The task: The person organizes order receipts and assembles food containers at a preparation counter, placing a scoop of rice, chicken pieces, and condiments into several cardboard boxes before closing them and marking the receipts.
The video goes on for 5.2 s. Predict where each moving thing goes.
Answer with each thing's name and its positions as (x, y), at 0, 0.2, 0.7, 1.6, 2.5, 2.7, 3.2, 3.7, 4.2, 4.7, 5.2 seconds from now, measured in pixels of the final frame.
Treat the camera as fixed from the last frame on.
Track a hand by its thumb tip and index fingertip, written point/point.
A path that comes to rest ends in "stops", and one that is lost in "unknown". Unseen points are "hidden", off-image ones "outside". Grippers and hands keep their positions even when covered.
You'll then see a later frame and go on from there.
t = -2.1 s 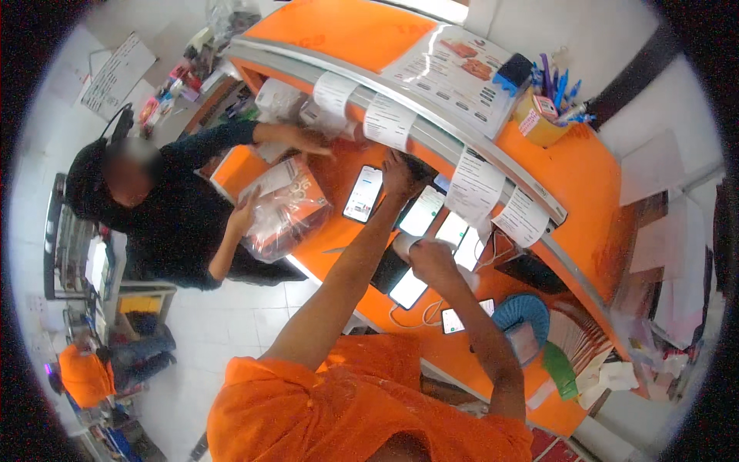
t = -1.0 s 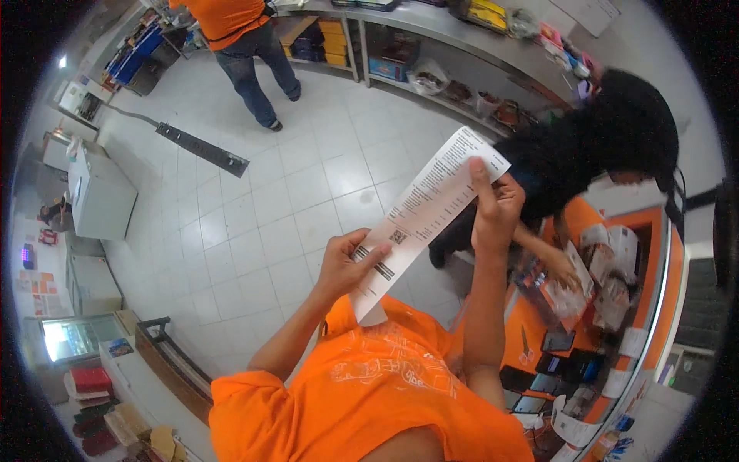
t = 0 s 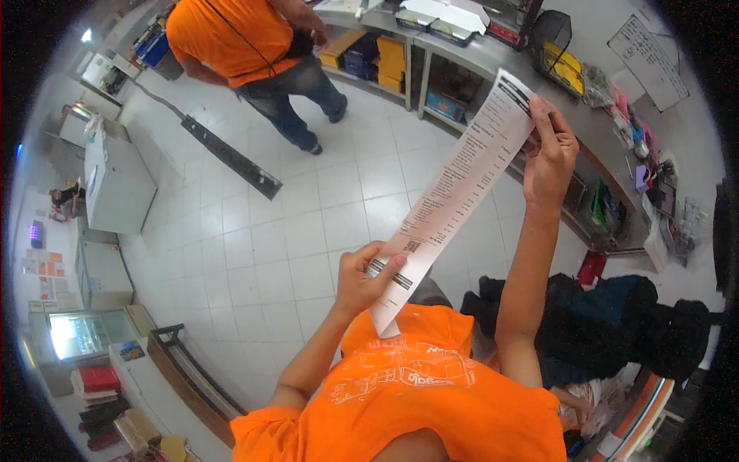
long receipt with QR code: (465, 170) (475, 131) (489, 99) (464, 75) (471, 78) (471, 77) (472, 77) (472, 77) (433, 129) (390, 153) (397, 163)
left hand: (402, 257)/(400, 253) (415, 228)/(411, 226) (433, 193)/(431, 189) (375, 116)/(376, 120) (381, 118)/(383, 123) (380, 118)/(382, 123) (382, 118)/(383, 124) (382, 119)/(384, 124) (393, 112)/(395, 113) (396, 133)/(396, 130) (405, 141)/(408, 139)
right hand: (540, 105)/(531, 96) (537, 66)/(530, 58) (542, 40)/(537, 35) (536, 50)/(534, 48) (545, 48)/(544, 48) (543, 47)/(544, 47) (546, 48)/(546, 48) (546, 48)/(546, 48) (487, 87)/(494, 75) (405, 136)/(405, 137) (413, 146)/(415, 149)

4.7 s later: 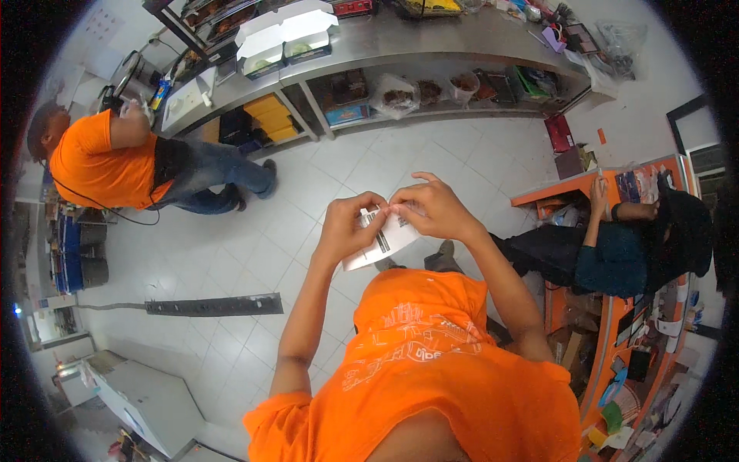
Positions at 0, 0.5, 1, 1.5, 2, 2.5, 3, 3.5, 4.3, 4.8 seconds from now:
long receipt with QR code: (398, 233) (408, 234) (456, 256) (463, 252) (441, 284) (501, 311) (549, 340) (601, 338) (667, 225) (669, 225)
short torn-off order slip: hidden hidden hidden (368, 233) (391, 283) (439, 312) (524, 333) (566, 324) (576, 305) (576, 317)
left hand: (386, 209)/(381, 205) (398, 209)/(397, 204) (408, 214)/(403, 220) (378, 198)/(378, 202) (427, 263)/(423, 265) (475, 285)/(464, 290) (549, 321)/(539, 323) (583, 326)/(581, 322) (587, 282)/(583, 281) (589, 290)/(584, 287)
right hand: (398, 207)/(395, 205) (408, 207)/(409, 206) (430, 218)/(432, 224) (448, 212)/(447, 219) (439, 257)/(440, 257) (532, 323)/(533, 317) (558, 362)/(556, 357) (619, 357)/(616, 352) (680, 218)/(679, 218) (676, 222)/(681, 220)

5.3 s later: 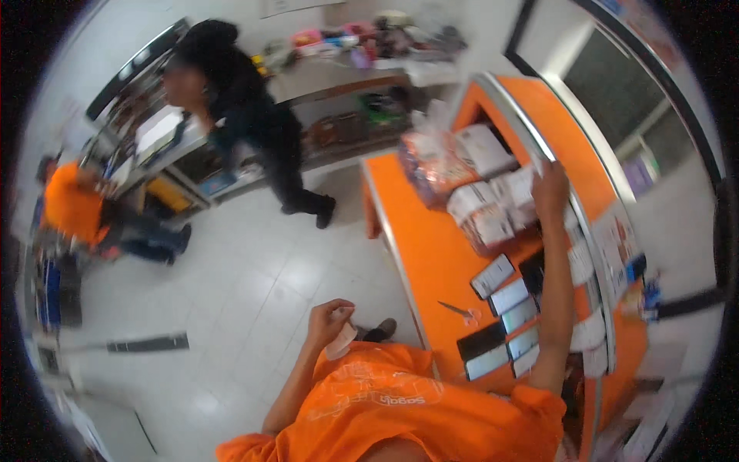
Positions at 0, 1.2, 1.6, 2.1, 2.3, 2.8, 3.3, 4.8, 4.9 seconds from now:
long receipt with QR code: (531, 185) (535, 175) (551, 181) (547, 180) hidden hidden hidden hidden hidden
short torn-off order slip: (341, 340) (327, 304) (287, 300) (257, 282) (242, 266) (193, 209) (168, 163) (122, 93) (122, 93)
left hand: (354, 307)/(353, 303) (337, 271)/(337, 269) (284, 265)/(286, 263) (249, 251)/(251, 252) (235, 237)/(237, 238) (178, 202)/(179, 198) (163, 167)/(158, 164) (125, 107)/(125, 108) (124, 106)/(125, 107)
right hand: (538, 169)/(547, 155) (529, 172)/(551, 164) (552, 181)/(576, 182) (548, 175)/(565, 180) (491, 172)/(502, 171) (202, 197)/(205, 205) (165, 153)/(167, 154) (119, 74)/(116, 75) (119, 74)/(116, 74)

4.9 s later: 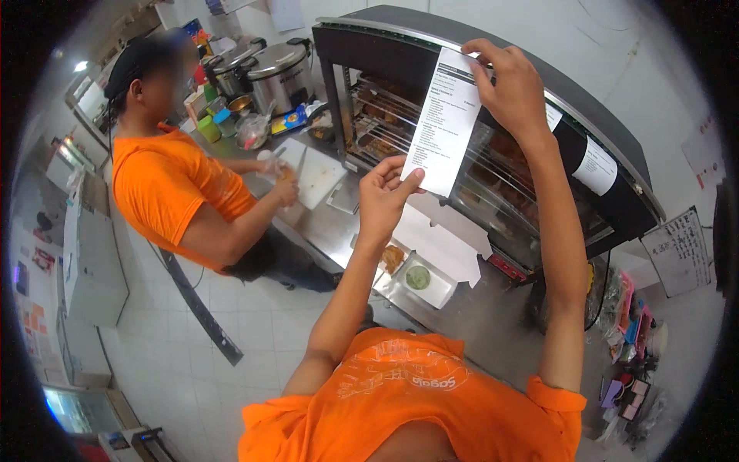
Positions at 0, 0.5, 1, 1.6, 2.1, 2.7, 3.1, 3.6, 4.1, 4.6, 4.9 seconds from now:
short torn-off order slip: (445, 121) (438, 108) (440, 107) (433, 99) (410, 87) (396, 75) (405, 65) (391, 57) stops
left hand: (422, 168)/(417, 157) (420, 145)/(417, 137) (424, 143)/(423, 136) (417, 130)/(417, 124) (399, 118)/(398, 113) (385, 118)/(385, 112) (398, 215)/(401, 205) (390, 273)/(393, 266) (381, 269)/(385, 263) (377, 265)/(380, 260) (378, 263)/(382, 258)
right hand: (481, 60)/(473, 47) (475, 63)/(468, 52) (483, 68)/(477, 56) (482, 81)/(468, 55) (456, 72)/(444, 46) (437, 67)/(428, 43) (444, 73)/(429, 45) (434, 71)/(422, 41) (432, 69)/(419, 40) stops

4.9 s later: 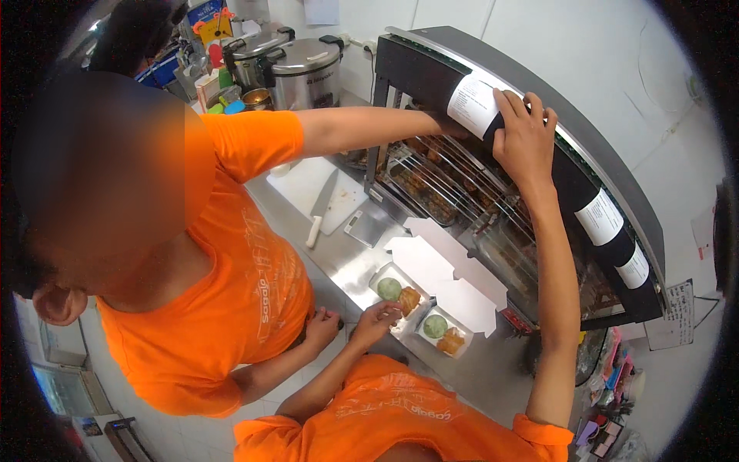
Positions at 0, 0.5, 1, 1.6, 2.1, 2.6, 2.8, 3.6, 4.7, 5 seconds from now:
white box with green rice and chicken: (443, 333) (443, 333) (443, 333) (463, 358) (476, 357) (482, 341) (490, 341) stops
white box with green rice and chicken: (398, 293) (398, 293) (398, 293) (398, 293) (398, 293) (398, 293) (397, 297) (388, 298) (411, 338) (427, 351)
left hand: (399, 312)/(401, 306) (390, 322)/(395, 313) (379, 349)/(380, 345) (389, 373)/(390, 368) (410, 349)/(410, 344) (388, 322)/(389, 317) (375, 291)/(372, 285) (366, 275)/(368, 273) (398, 316)/(399, 314) (417, 329)/(415, 327)
right hand: (508, 126)/(502, 89) (487, 186)/(490, 153) (469, 344)/(470, 344) (479, 368)/(477, 370) (494, 368)/(492, 370) (504, 354)/(502, 355) (467, 339)/(466, 338) (407, 307)/(404, 317) (429, 355)/(429, 357) (442, 369)/(442, 369)

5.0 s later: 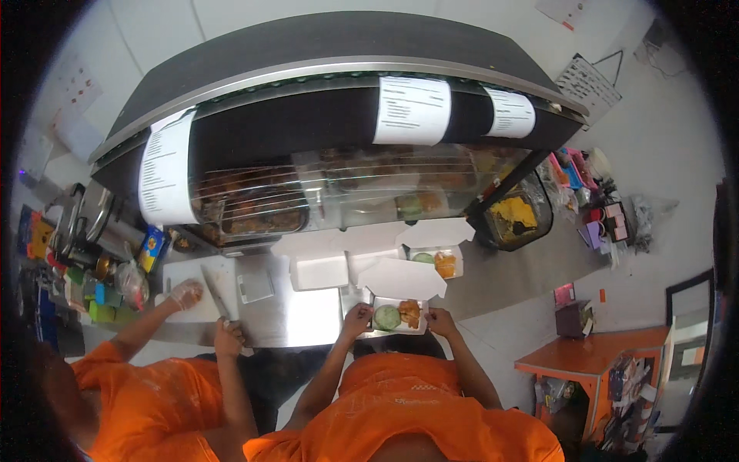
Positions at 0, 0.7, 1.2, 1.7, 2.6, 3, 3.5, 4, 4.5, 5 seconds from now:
white box with green rice and chicken: (397, 315) (406, 309) (420, 310) (449, 302) (500, 287) (531, 276) stops
left hand: (373, 308)/(371, 307) (368, 306)/(368, 305) (379, 311)/(378, 310) (407, 301)/(406, 302) (408, 272)/(396, 275) (413, 272)/(406, 273) (415, 271)/(407, 270) (404, 292)/(408, 290) (367, 289)/(370, 278) (353, 263)/(357, 250)
right hand: (425, 312)/(426, 311) (426, 299)/(424, 298) (434, 296)/(431, 294) (457, 291)/(455, 289) (518, 280)/(517, 276) (540, 274)/(541, 272) (537, 272)/(535, 270) (506, 279)/(503, 278) (435, 141)/(414, 115) (420, 181)/(411, 141)

